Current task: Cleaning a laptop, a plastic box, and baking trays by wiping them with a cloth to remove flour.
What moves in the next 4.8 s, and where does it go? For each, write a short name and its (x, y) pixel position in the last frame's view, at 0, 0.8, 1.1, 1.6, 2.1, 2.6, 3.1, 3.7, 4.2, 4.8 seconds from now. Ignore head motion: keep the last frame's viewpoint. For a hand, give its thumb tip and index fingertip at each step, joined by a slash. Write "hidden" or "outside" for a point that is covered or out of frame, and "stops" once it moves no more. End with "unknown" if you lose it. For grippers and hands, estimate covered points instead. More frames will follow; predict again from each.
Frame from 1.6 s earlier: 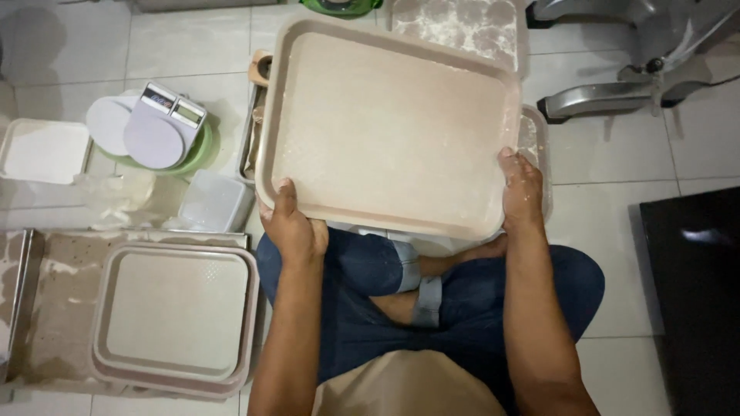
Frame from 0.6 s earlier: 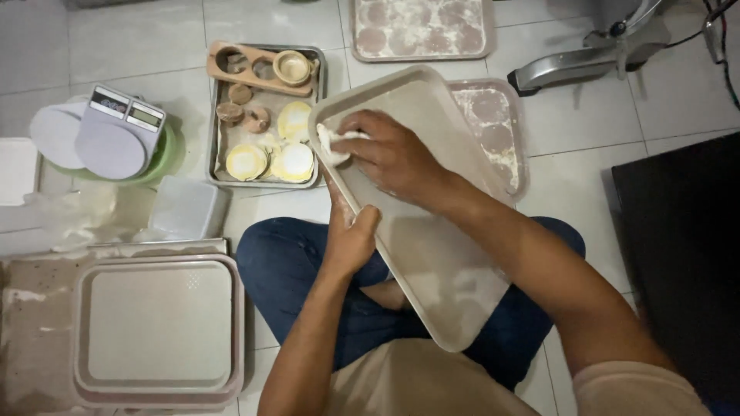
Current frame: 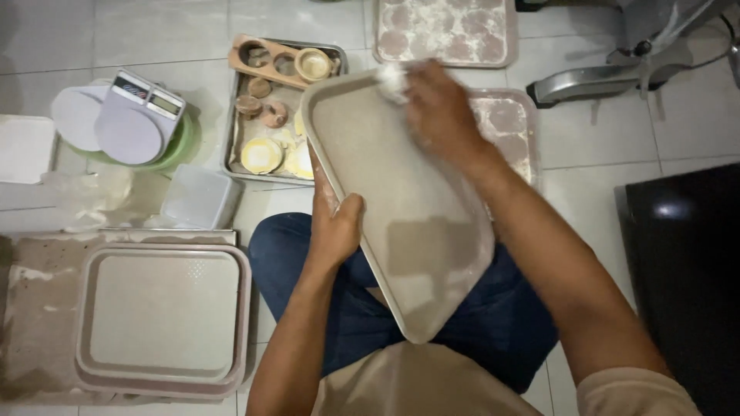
beige plastic tray: (395, 196) (384, 102) (371, 58) (354, 41) (360, 57) (362, 58) (356, 63) (358, 71) (371, 68) (323, 76)
small white cloth: (392, 81) (450, 11) (433, 88) (453, 83) (471, 55) (394, 186) (427, 120) (438, 123) (386, 141) (460, 161)
left hand: (352, 204)/(320, 142) (348, 139)/(340, 102) (342, 99)/(328, 79) (340, 96)/(334, 82) (346, 101)/(335, 91) (350, 111)/(340, 107) (347, 121)/(339, 119) (347, 123)/(344, 125) (356, 117)/(352, 114) (287, 125)/(280, 127)
right hand: (412, 99)/(402, 82) (462, 26)/outside (447, 100)/(441, 94) (460, 101)/(447, 77) (472, 77)/(471, 58) (394, 193)/(394, 186) (429, 124)/(430, 119) (440, 138)/(441, 128) (392, 165)/(389, 160) (474, 158)/(469, 150)

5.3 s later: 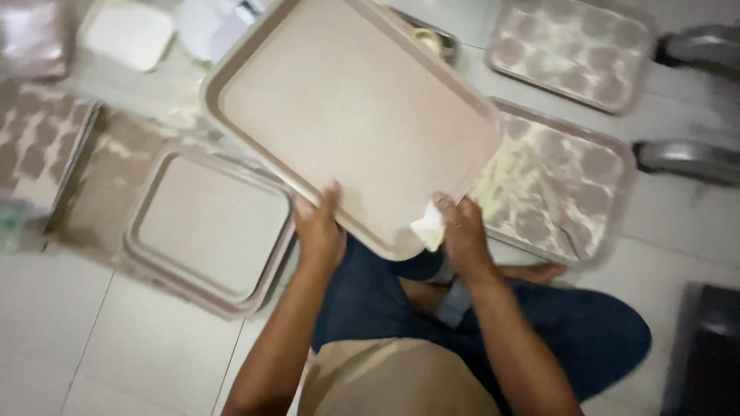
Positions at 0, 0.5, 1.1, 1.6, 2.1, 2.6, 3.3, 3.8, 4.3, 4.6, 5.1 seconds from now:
beige plastic tray: (353, 121) (180, 215) (204, 207) (233, 202) stops
small white cloth: (429, 226) (318, 237) (519, 196) (595, 142) (625, 125) (631, 122) outside outside (686, 98) (654, 62) (579, 99)
pinkish-brown plastic tray: (569, 49) (569, 49) (569, 49) (569, 49) (585, 56) (601, 41) (675, 75) (609, 109) (578, 114) (563, 116) (570, 110)
left hand: (335, 188)/(315, 173) (191, 285)/(171, 283) (206, 267)/(206, 268) (229, 273)/(221, 277) (217, 208)/(205, 197) (376, 110)/(374, 98) (551, 93)/(553, 77) (566, 73)/(571, 45) (538, 131)/(573, 94) (544, 124)/(586, 93) (539, 133)/(585, 94)
right hand: (441, 195)/(437, 200) (312, 210)/(309, 203) (529, 178)/(520, 169) (616, 129)/(614, 121) (641, 113)/(640, 122) (649, 105)/(645, 106) outside outside (724, 83)/outside (661, 60)/(709, 64) (556, 115)/(558, 108)

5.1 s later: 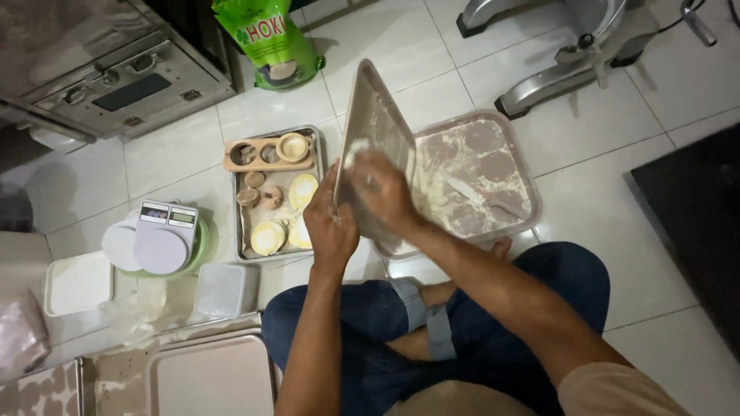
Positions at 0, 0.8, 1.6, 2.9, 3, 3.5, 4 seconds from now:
small white cloth: (357, 155) (370, 75) (389, 138) (348, 165) (338, 175) (371, 192) (364, 194)
pinkish-brown plastic tray: (379, 148) (374, 159) (373, 156) (363, 143) stops
left hand: (337, 206)/(342, 162) (346, 205)/(347, 158) (344, 201)/(341, 159) (330, 183)/(323, 163) (330, 185)/(322, 166) (327, 195)/(320, 166) (329, 203)/(322, 162)
right hand: (351, 175)/(349, 170) (368, 95)/(362, 82) (388, 137)/(386, 131) (345, 173)/(348, 157) (333, 186)/(334, 174) (372, 204)/(370, 195) (370, 206)/(366, 198)

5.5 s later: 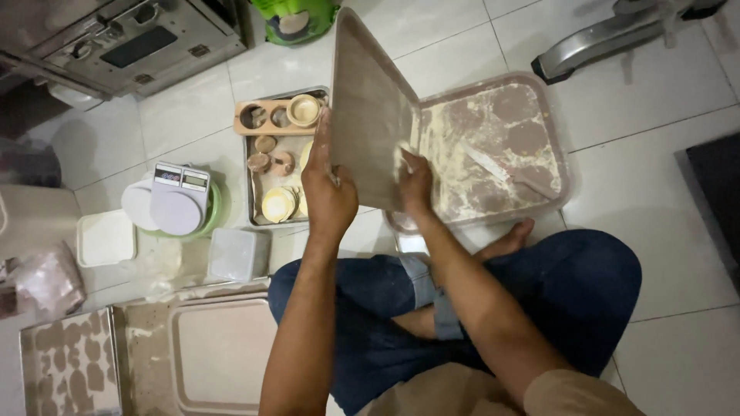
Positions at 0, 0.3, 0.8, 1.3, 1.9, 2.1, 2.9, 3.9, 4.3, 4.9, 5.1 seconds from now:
small white cloth: (402, 157) (344, 106) (401, 94) (369, 56) (358, 82) (401, 126) (376, 119) (378, 71) (343, 82) outside (398, 62)
pinkish-brown plastic tray: (372, 113) (373, 93) (370, 104) (366, 102) (370, 97) (371, 102) (383, 105) (383, 112) (391, 106) (399, 111) (400, 112)
left hand: (337, 172)/(329, 109) (337, 167)/(331, 107) (335, 166)/(328, 102) (335, 166)/(324, 103) (341, 163)/(331, 100) (339, 164)/(328, 101) (350, 148)/(343, 109) (336, 150)/(331, 115) (351, 161)/(349, 111) (359, 165)/(356, 111) (358, 157)/(354, 108)
right hand: (402, 166)/(401, 152) (340, 128)/(333, 110) (406, 107)/(399, 94) (376, 74)/(366, 59) (357, 103)/(351, 85) (403, 129)/(402, 122) (374, 137)/(370, 122) (383, 80)/(379, 70) (358, 108)/(336, 84) (373, 27)/outside (404, 75)/(400, 46)

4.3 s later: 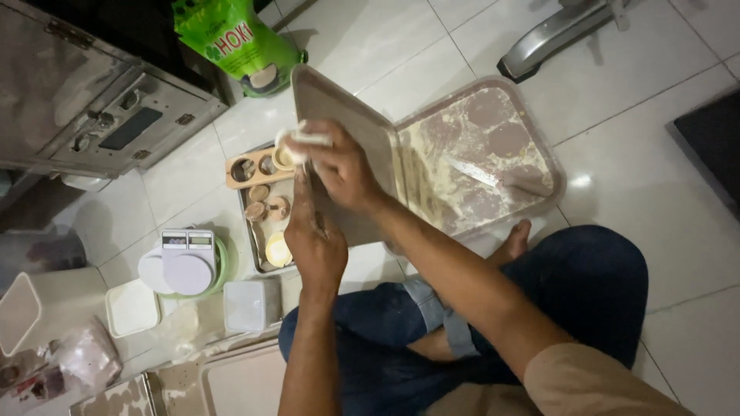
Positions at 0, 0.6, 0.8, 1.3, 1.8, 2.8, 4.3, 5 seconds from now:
small white cloth: (298, 141) (307, 55) (360, 99) (314, 65) (341, 217) (383, 233) (315, 100) (358, 129)
left hand: (317, 218)/(304, 172) (327, 219)/(310, 170) (324, 211)/(308, 168) (318, 194)/(311, 164) (311, 202)/(307, 166) (305, 208)/(294, 171) (316, 218)/(297, 182) (312, 233)/(286, 187)
right hand: (320, 160)/(290, 146) (324, 76)/(311, 47) (368, 109)/(358, 84) (314, 98)/(305, 74) (357, 228)/(339, 214) (392, 241)/(376, 233) (324, 110)/(315, 106) (359, 132)/(356, 124)

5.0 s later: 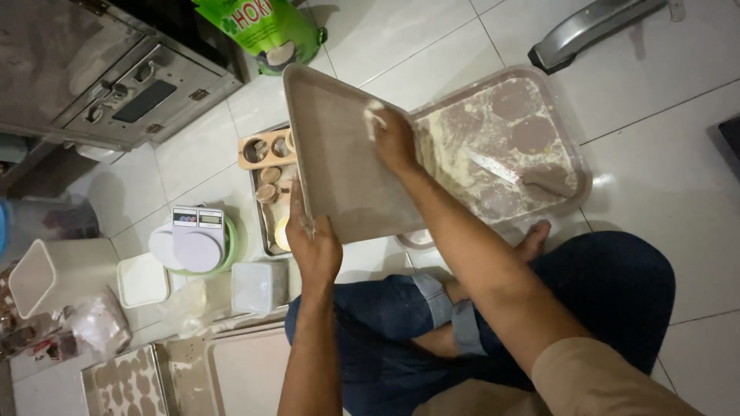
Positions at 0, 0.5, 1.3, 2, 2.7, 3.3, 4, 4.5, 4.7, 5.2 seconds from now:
small white cloth: (373, 117) (369, 145) (384, 203) (382, 234) (373, 243) (412, 211) (328, 180) (370, 122) (390, 140) (377, 139)
pinkish-brown plastic tray: (349, 157) (353, 158) (366, 152) (356, 170) (333, 186) (346, 201) (359, 213) (373, 221) (369, 223) (376, 232)
left hand: (323, 224)/(298, 175) (325, 204)/(310, 176) (336, 190)/(315, 167) (313, 215)/(286, 170) (327, 250)/(282, 205) (337, 255)/(301, 234) (320, 241)/(283, 182) (362, 280)/(330, 218) (356, 269)/(322, 217) (368, 274)/(334, 225)
right hand: (374, 120)/(372, 111) (375, 157)/(370, 146) (387, 212)/(384, 201) (391, 237)/(380, 233) (383, 261)/(364, 246) (409, 224)/(409, 212) (337, 199)/(323, 185) (374, 136)/(361, 124) (391, 148)/(385, 149) (387, 150)/(373, 142)

